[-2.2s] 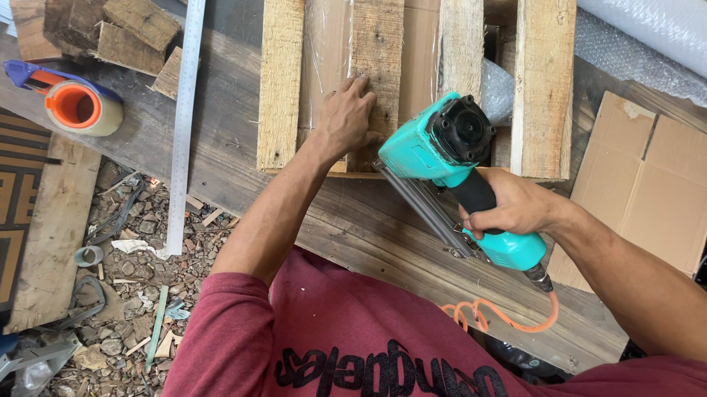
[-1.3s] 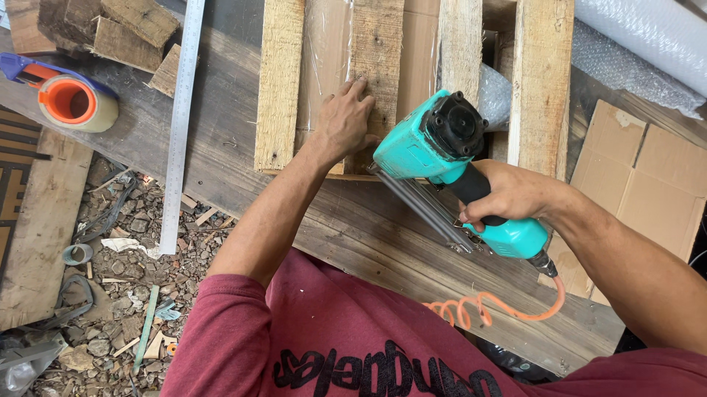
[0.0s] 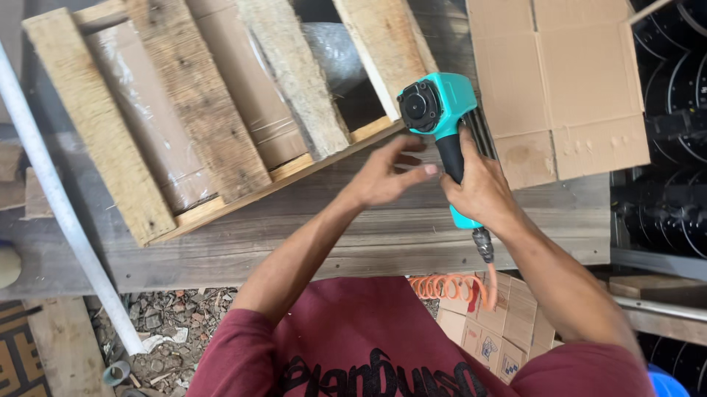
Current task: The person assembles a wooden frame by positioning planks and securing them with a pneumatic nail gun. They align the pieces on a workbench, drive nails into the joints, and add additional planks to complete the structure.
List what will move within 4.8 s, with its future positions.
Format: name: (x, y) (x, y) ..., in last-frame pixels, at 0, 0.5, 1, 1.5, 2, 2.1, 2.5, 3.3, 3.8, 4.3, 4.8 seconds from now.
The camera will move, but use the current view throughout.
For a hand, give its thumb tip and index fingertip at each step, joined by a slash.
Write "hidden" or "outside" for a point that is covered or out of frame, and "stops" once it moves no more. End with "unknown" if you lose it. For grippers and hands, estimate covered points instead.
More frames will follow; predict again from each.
teal pneumatic nail gun: (451, 138) (482, 150) (476, 160) stops
slatted wooden crate with package inside: (226, 88) (226, 88) (261, 83) (259, 79) (228, 101) (225, 104) (221, 101) (263, 75) (263, 66) (262, 86) (258, 82)
left hand: (433, 170)/(422, 140) (433, 164)/(417, 135) (260, 126)/(216, 105) (254, 133)/(176, 107) (272, 157)/(216, 155) (262, 161)/(220, 164) (201, 155)/(163, 90) (218, 166)/(210, 113) (205, 133)/(143, 90) (203, 141)/(173, 128) (267, 205)/(234, 169)
right hand: (444, 174)/(460, 128) (459, 172)/(481, 141) (389, 140)/(408, 110) (302, 145)/(334, 90) (307, 112)/(299, 48) (303, 106)/(290, 43) (272, 188)/(262, 134) (354, 131)/(323, 88) (288, 220)/(274, 168) (336, 217)/(309, 184) (415, 126)/(386, 105)

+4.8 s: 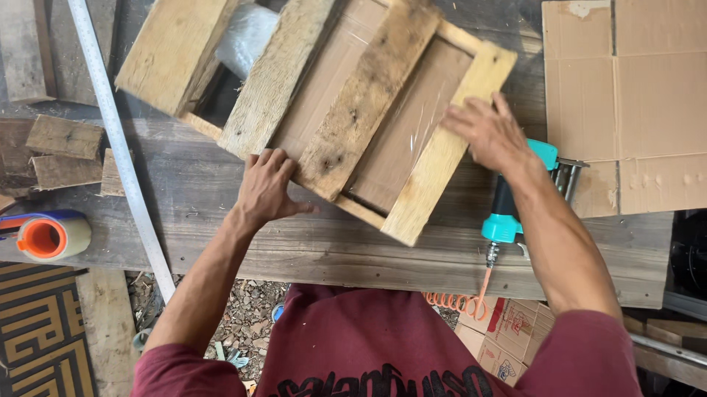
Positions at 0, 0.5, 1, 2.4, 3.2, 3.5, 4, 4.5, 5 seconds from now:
teal pneumatic nail gun: (536, 182) (536, 182) (536, 182) (536, 182) (536, 182) (527, 192) (528, 189) (589, 210) (511, 212)
left hand: (318, 211)/(291, 174) (332, 201)/(313, 179) (393, 205)/(378, 186) (377, 181)/(362, 159) (442, 199)/(425, 161) (508, 203)/(485, 197) (518, 204)/(506, 198) (547, 208)/(524, 198) (484, 215)/(440, 201)
right hand: (472, 147)/(445, 123) (413, 228)/(402, 178) (456, 194)/(457, 161) (421, 179)/(423, 158) (501, 190)/(534, 173) (486, 212)/(507, 208) (518, 206)/(515, 210) (582, 282)/(569, 235) (510, 254)/(506, 261)

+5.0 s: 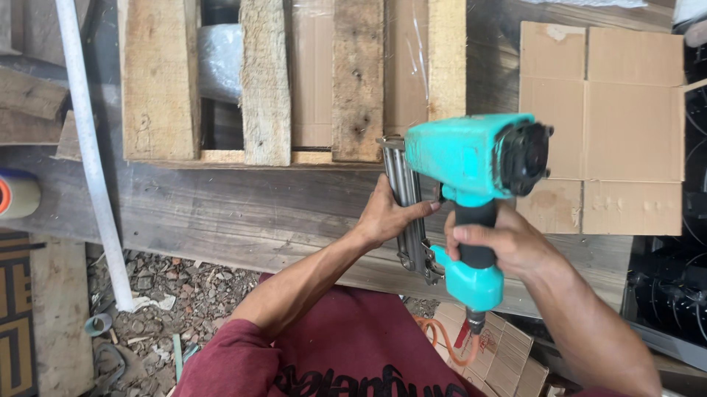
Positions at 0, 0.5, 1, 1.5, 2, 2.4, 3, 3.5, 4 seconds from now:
teal pneumatic nail gun: (462, 198) (436, 172) (430, 166) (427, 153) (432, 140) (429, 133) (429, 129) (436, 150) (477, 179)
left hand: (437, 201)/(399, 187) (421, 192)/(393, 196) (348, 125)/(338, 132) (359, 100)/(402, 87) (369, 94)/(389, 87) (366, 90)/(388, 79) (364, 87)/(386, 81) (355, 96)/(375, 87) (313, 106)/(285, 89)
right hand: (451, 236)/(450, 245) (422, 204)/(421, 190) (429, 203)/(422, 178) (428, 195)/(426, 174) (438, 182)/(433, 159) (436, 172)/(431, 154) (433, 169)/(429, 144) (432, 187)/(438, 170) (476, 217)/(485, 161)

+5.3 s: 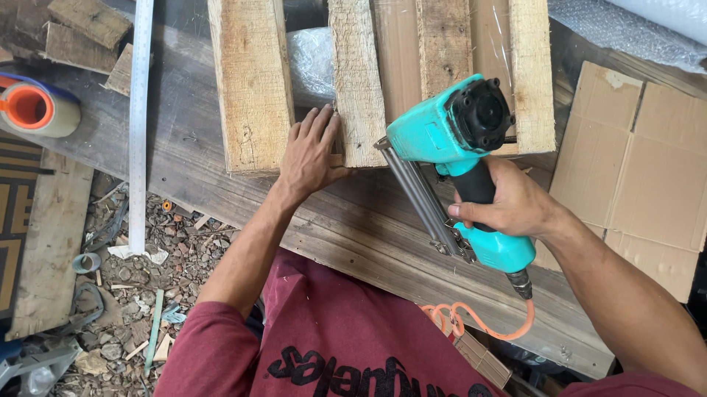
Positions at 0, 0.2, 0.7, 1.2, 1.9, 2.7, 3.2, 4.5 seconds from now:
teal pneumatic nail gun: (460, 171) (457, 168) (449, 171) (442, 169) (440, 180) (452, 177) (503, 202) (493, 108)
left hand: (353, 173)/(337, 115) (352, 172)/(345, 120) (347, 173)/(344, 121) (360, 178)/(342, 114) (367, 194)/(347, 111) (367, 190)/(337, 109) (337, 169)/(321, 137) (396, 153)/(377, 106)
right hand: (453, 214)/(459, 209) (451, 211)/(457, 203) (453, 206)/(450, 195) (451, 198)/(449, 184) (447, 207)/(444, 189) (450, 208)/(450, 188) (493, 240)/(494, 229) (508, 112)/(514, 107)

